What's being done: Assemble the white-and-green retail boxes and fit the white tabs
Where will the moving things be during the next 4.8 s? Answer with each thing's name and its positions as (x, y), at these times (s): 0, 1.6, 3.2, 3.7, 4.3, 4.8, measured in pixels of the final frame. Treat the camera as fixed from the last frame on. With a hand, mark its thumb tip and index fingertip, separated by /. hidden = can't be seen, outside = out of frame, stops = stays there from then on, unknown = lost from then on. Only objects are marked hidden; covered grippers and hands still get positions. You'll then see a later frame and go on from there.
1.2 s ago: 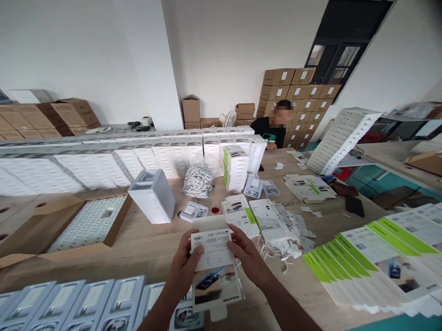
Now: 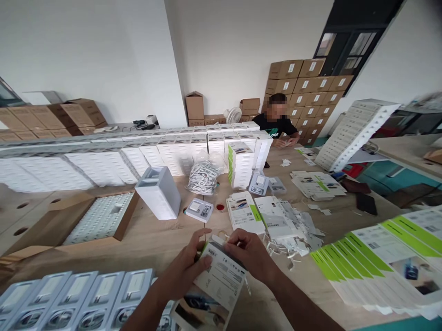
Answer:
white-and-green retail box: (211, 290) (263, 238) hidden hidden hidden hidden
white-and-green retail box: hidden hidden (276, 216) (274, 215) (251, 227) (231, 263)
left hand: (210, 256)/(210, 233) (256, 257)/(244, 240) unknown
right hand: (225, 247)/(230, 250) (265, 272)/(279, 227) (293, 227)/(295, 224) (281, 219)/(291, 216) (264, 221)/(263, 225) (255, 230)/(248, 213)

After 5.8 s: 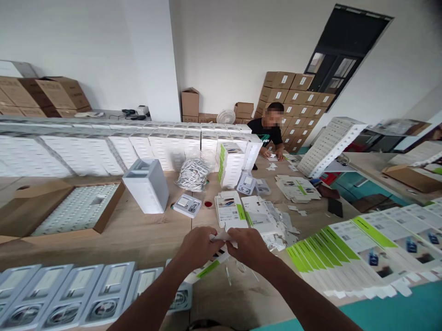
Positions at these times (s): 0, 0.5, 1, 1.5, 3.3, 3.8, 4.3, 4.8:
white-and-green retail box: (209, 259) (221, 264) (214, 266) (213, 267) hidden (152, 286) (181, 292) (183, 298)
left hand: (221, 242)/(216, 248) (225, 258)/(216, 261) (217, 250)/(215, 254) (218, 252)/(214, 253) unknown
right hand: (230, 242)/(231, 242) (235, 263)/(227, 268) (231, 253)/(224, 258) (229, 258)/(224, 256) (276, 241)/(279, 240) (259, 245)/(260, 250) (215, 239)/(218, 250) (214, 243)/(209, 241)

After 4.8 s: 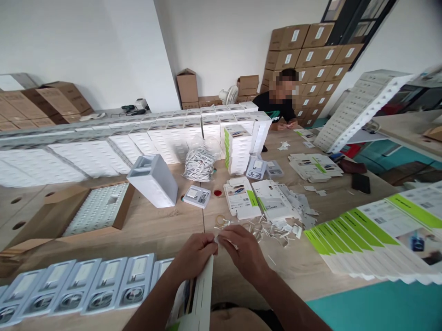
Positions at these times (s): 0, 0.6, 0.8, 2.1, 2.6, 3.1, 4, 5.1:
white-and-green retail box: (195, 296) (192, 295) (186, 294) (201, 262) (216, 259) (221, 254) (223, 250) (219, 254)
small white hang tab: (217, 239) (219, 245) (217, 246) (212, 240) (224, 211) hidden hidden hidden
left hand: (214, 246)/(213, 257) (215, 253)/(214, 263) (209, 249)/(208, 260) (197, 207)/(200, 219) (214, 221)/(216, 219) (212, 228)/(216, 218) (223, 240)/(223, 228) (212, 228)/(215, 214)
right hand: (224, 239)/(218, 236) (226, 243)/(220, 248) (239, 236)/(235, 240) (219, 241)/(218, 242) (232, 214)/(227, 214) (234, 221)/(224, 222) (238, 229)/(236, 225) (228, 221)/(231, 214)

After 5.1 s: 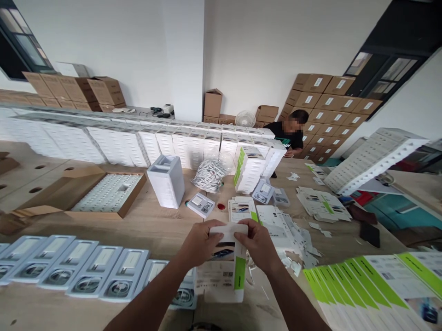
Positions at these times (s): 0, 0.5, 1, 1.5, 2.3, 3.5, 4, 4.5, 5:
white-and-green retail box: (222, 262) (211, 261) (207, 254) (222, 247) (219, 270) (214, 270) (215, 270) (214, 271) (213, 282)
right hand: (236, 233)/(239, 227) (234, 227)/(236, 216) (234, 239)/(233, 226) (235, 240)/(230, 252) (249, 230)/(244, 222) (240, 231)/(239, 235) (241, 237)/(240, 243) (239, 254)/(233, 237) (235, 252)/(231, 258)

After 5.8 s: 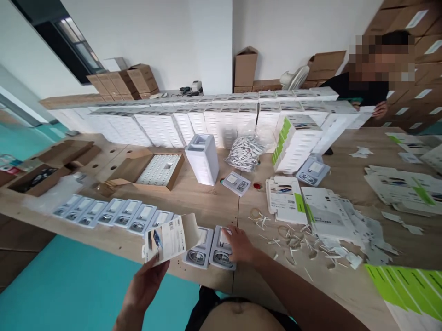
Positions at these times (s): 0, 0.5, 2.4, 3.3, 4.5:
white-and-green retail box: (169, 239) (198, 236) (255, 239) (255, 256) (265, 249)
plastic tray with charger and cable: (223, 248) (234, 215) hidden hidden hidden
left hand: (158, 258)/(155, 242) (189, 251)/(188, 239) unknown
right hand: (231, 258)/(222, 230) (241, 221)/(248, 202) (277, 222)/(274, 221) (277, 229)/(270, 228) (293, 230)/(289, 208)

